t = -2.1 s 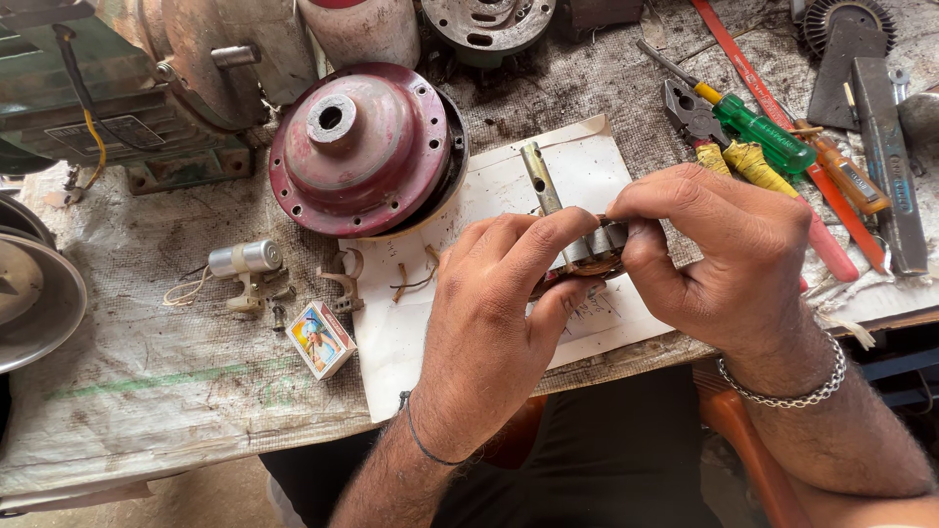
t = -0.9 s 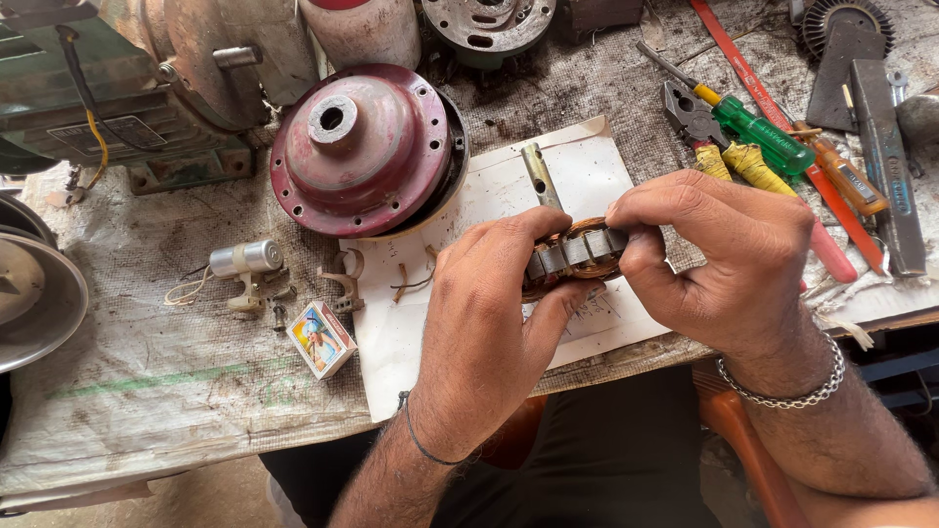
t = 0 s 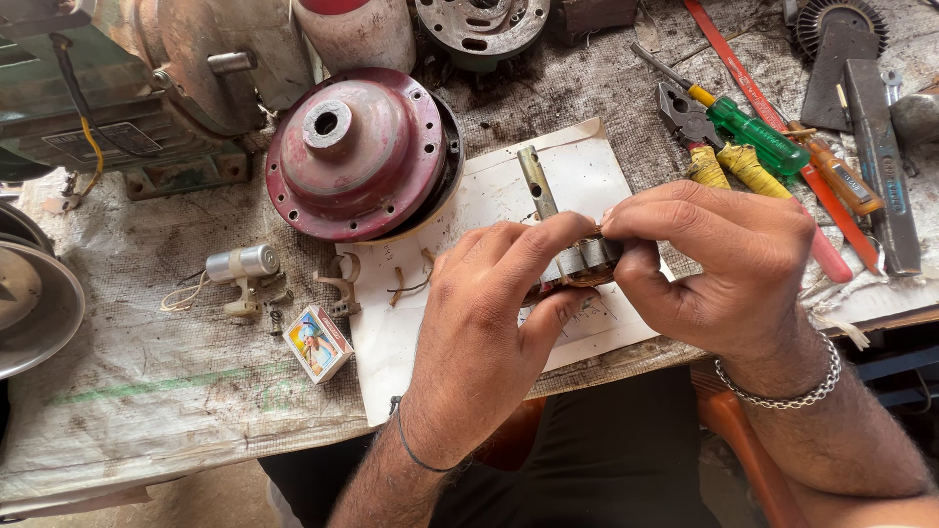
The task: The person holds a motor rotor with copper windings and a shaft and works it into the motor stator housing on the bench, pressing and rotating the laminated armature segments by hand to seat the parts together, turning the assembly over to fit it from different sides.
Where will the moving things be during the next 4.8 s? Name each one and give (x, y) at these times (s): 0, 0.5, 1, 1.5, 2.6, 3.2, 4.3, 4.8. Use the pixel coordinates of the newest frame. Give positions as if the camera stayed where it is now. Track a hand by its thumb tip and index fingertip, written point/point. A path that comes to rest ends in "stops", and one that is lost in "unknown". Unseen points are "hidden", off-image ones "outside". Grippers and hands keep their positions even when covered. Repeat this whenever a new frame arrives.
left hand: (579, 302)/(581, 224) (579, 312)/(574, 235) (573, 319)/(578, 237) (580, 318)/(573, 237) (575, 317)/(588, 242) (574, 314)/(579, 240) (575, 317)/(572, 242) (571, 311)/(571, 234)

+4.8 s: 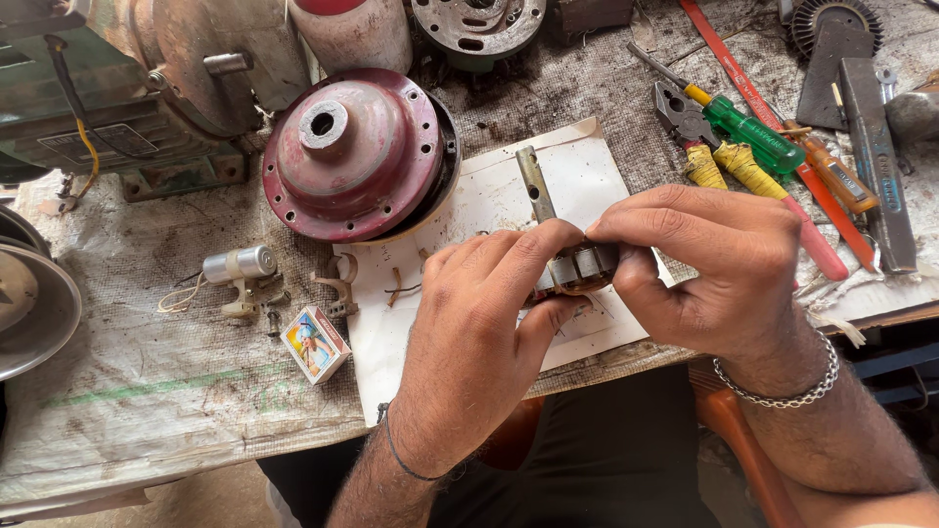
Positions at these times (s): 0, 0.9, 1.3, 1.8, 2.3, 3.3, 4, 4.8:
copper-wound motor rotor with shaft: (566, 267) (568, 250) (569, 243) (569, 243) (566, 238) (564, 236) (565, 245) (574, 239)
left hand: (570, 310)/(569, 234) (558, 293)/(556, 214) (555, 289)/(557, 209) (558, 285)/(551, 205) (566, 275)/(535, 178) (521, 290)/(508, 160) (521, 296)/(510, 164) (535, 294)/(519, 217)
right hand: (628, 233)/(603, 218) (632, 247)/(591, 206) (650, 237)/(599, 204) (641, 252)/(582, 204) (639, 258)/(578, 201) (614, 265)/(571, 174) (600, 274)/(575, 207) (603, 259)/(599, 199)

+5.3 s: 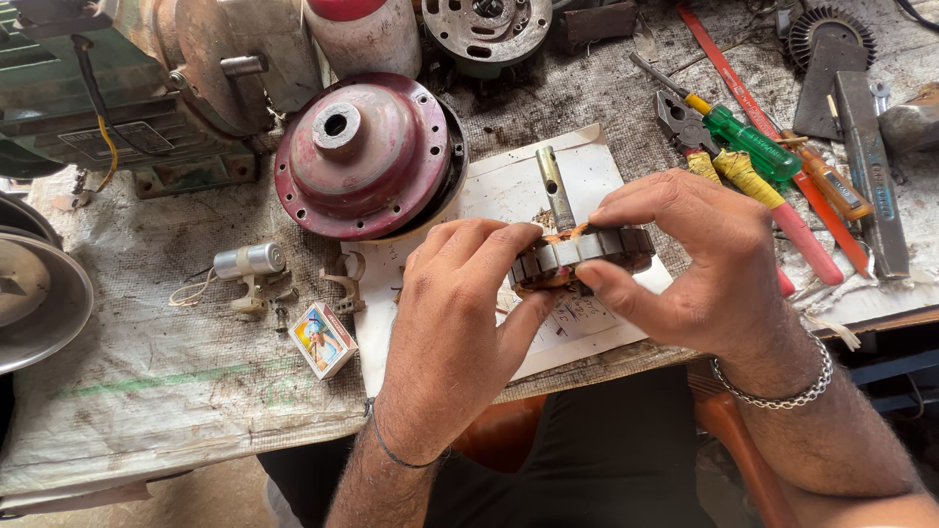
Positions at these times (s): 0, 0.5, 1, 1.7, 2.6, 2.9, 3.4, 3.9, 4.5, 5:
copper-wound motor rotor with shaft: (580, 252) (578, 260) (580, 252) (550, 265) (573, 278) (573, 278) (570, 266) (571, 252) (579, 235) (576, 231)
left hand: (545, 303)/(532, 232) (553, 318)/(530, 245) (546, 302)/(531, 255) (553, 305)/(531, 231) (567, 327)/(550, 249) (564, 326)/(554, 260) (564, 315)/(546, 228) (570, 314)/(584, 229) (544, 345)/(533, 250) (548, 296)/(522, 235)
right hand: (583, 265)/(605, 218) (655, 223)/(616, 212) (570, 283)/(608, 212) (561, 294)/(572, 218) (601, 293)/(600, 229) (602, 294)/(601, 230) (602, 271)/(596, 214) (605, 251)/(604, 198) (626, 220)/(617, 184) (625, 209)/(618, 179)

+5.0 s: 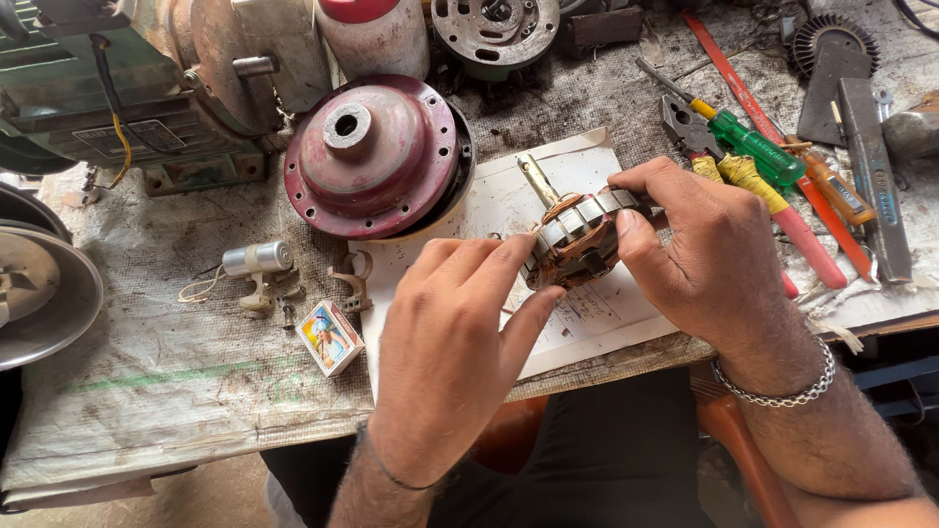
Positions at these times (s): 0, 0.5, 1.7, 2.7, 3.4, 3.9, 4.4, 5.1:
left hand: (553, 297)/(528, 237) (532, 260)/(523, 243) (539, 300)/(519, 233) (541, 309)/(523, 250) (543, 294)/(519, 236) (553, 278)/(518, 224) (549, 278)/(516, 207) (537, 265)/(522, 217)
right hand: (630, 213)/(623, 183) (625, 216)/(621, 185) (626, 220)/(619, 185) (631, 233)/(623, 193) (624, 215)/(619, 182) stops

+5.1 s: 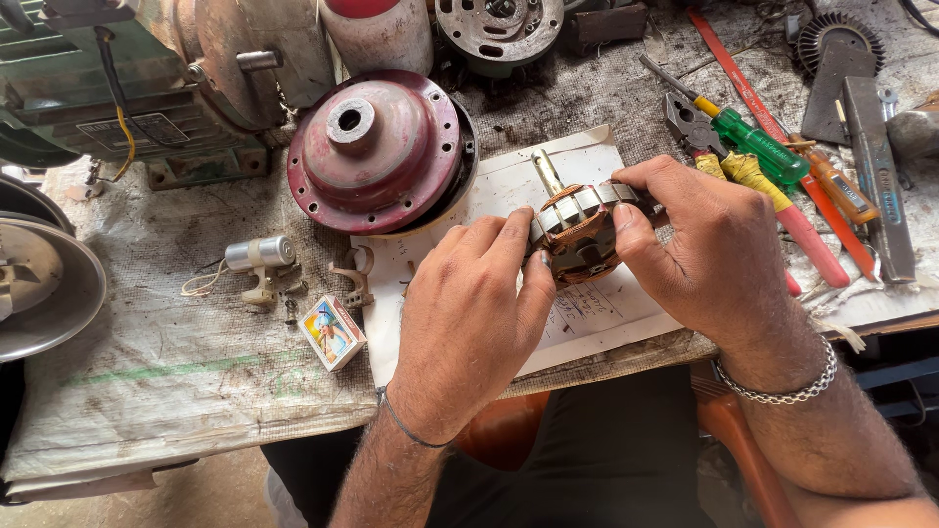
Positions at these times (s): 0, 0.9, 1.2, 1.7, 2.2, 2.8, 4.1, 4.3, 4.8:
copper-wound motor rotor with shaft: (577, 226) (575, 228) (576, 227) (577, 226) (581, 230) (588, 231) (595, 234) stops
left hand: (538, 262)/(524, 214) (530, 262)/(524, 215) (536, 272)/(521, 208) (539, 265)/(527, 210) (575, 293)/(537, 236) (590, 292)/(548, 230) (537, 278)/(561, 226) (543, 268)/(551, 244) (541, 264)/(553, 246)
right hand: (624, 208)/(624, 178) (628, 207)/(624, 178) (627, 207)/(623, 177) (627, 205)/(624, 178) (638, 194)/(615, 160) stops

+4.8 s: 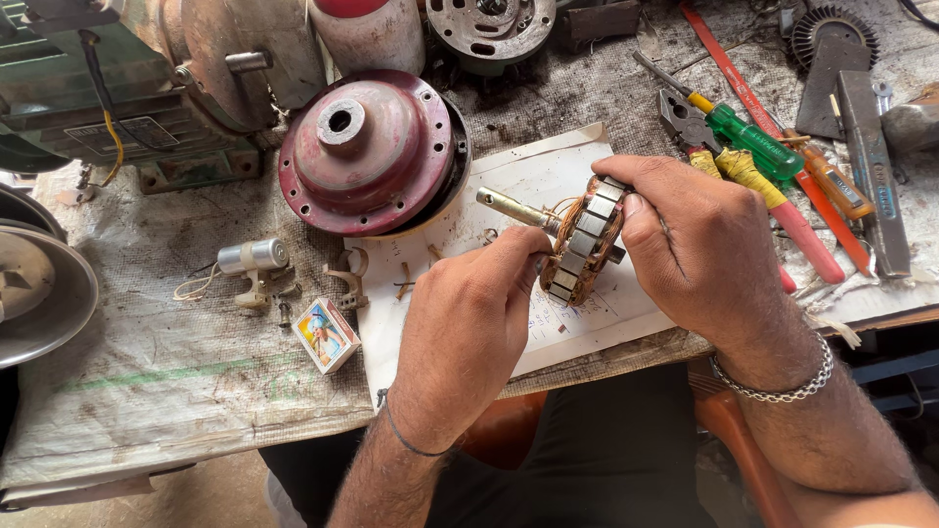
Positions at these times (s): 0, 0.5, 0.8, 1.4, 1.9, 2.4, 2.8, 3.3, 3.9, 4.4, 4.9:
copper-wound motor rotor with shaft: (585, 239) (583, 239) (583, 240) (581, 241) (583, 239) (569, 231) (574, 230) (581, 233) (586, 233) (581, 231) (571, 221)
left hand: (536, 265)/(547, 246) (529, 263)/(541, 239) (534, 263)/(547, 239) (527, 275)/(552, 242) (548, 284)/(551, 238) (588, 293)/(539, 219) (589, 288)/(552, 216) (586, 295)/(556, 221) (594, 298)/(564, 214) (584, 295)/(558, 215) (578, 283)/(547, 194)
right hand: (635, 195)/(608, 163) (634, 198)/(605, 165) (635, 193)/(607, 163) (633, 197)/(601, 165) (630, 197)/(600, 161) (604, 253)/(614, 233) (592, 277)/(597, 253) (591, 276)/(602, 259) (605, 282)/(609, 257) (594, 280)/(602, 256) (585, 271)/(600, 253)

